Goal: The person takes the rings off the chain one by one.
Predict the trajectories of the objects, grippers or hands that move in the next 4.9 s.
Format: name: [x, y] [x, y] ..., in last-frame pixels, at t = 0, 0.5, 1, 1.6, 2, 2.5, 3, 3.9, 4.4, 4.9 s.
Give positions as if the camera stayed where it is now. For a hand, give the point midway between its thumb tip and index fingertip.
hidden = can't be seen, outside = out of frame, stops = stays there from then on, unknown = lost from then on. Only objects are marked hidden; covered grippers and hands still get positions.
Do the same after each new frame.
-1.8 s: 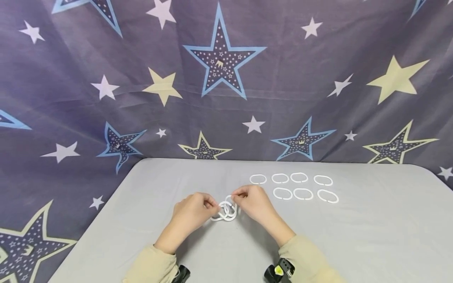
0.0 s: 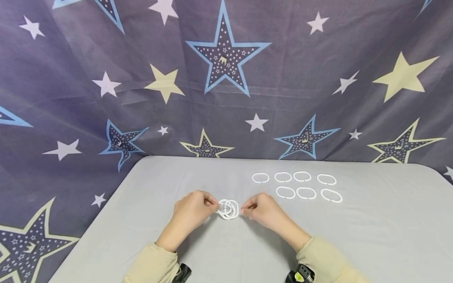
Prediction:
right hand: [237, 211] [235, 212] [235, 213] [235, 208] [235, 203] [238, 198] stops

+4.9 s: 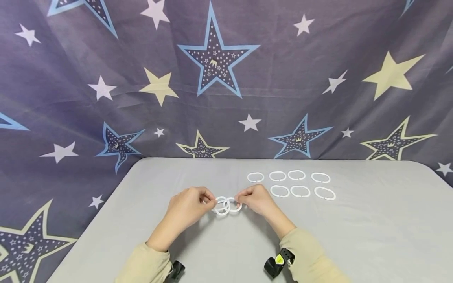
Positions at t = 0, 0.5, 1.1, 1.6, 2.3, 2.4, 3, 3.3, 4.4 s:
white plastic C-ring: [220, 204] [222, 193] [227, 182] [229, 177] [235, 178] stops
left hand: [211, 200] [212, 187] [219, 173] [223, 169] [233, 172] [233, 172] [228, 173] [220, 181] [210, 205]

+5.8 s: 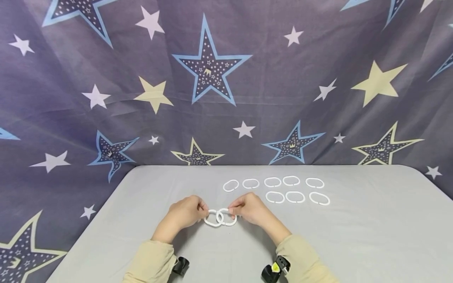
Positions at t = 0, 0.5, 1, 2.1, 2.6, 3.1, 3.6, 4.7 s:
white plastic C-ring: [226, 216] [226, 215] [226, 210] [224, 201] stops
white plastic C-ring: [213, 218] [213, 215] [215, 211] [216, 209] [217, 211] stops
left hand: [203, 212] [204, 208] [205, 206] [207, 204] [208, 204] stops
right hand: [224, 210] [223, 209] [223, 205] [224, 200] stops

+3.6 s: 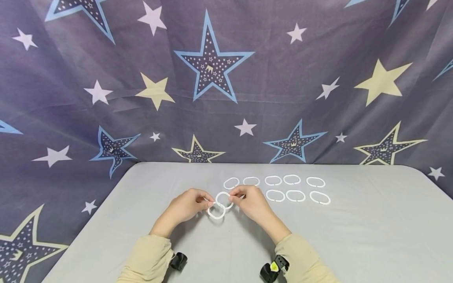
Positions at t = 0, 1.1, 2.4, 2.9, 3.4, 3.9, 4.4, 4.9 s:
white plastic C-ring: [224, 200] [226, 199] [244, 191] [251, 194] [253, 196] [253, 197] stops
white plastic C-ring: [216, 210] [217, 210] [219, 211] [220, 210] [219, 210] [220, 208] [220, 205] [219, 198]
left hand: [210, 203] [211, 203] [211, 203] [212, 203] [211, 202] [211, 200] [211, 198] [209, 193]
right hand: [225, 197] [227, 197] [243, 186] [251, 187] [253, 190] stops

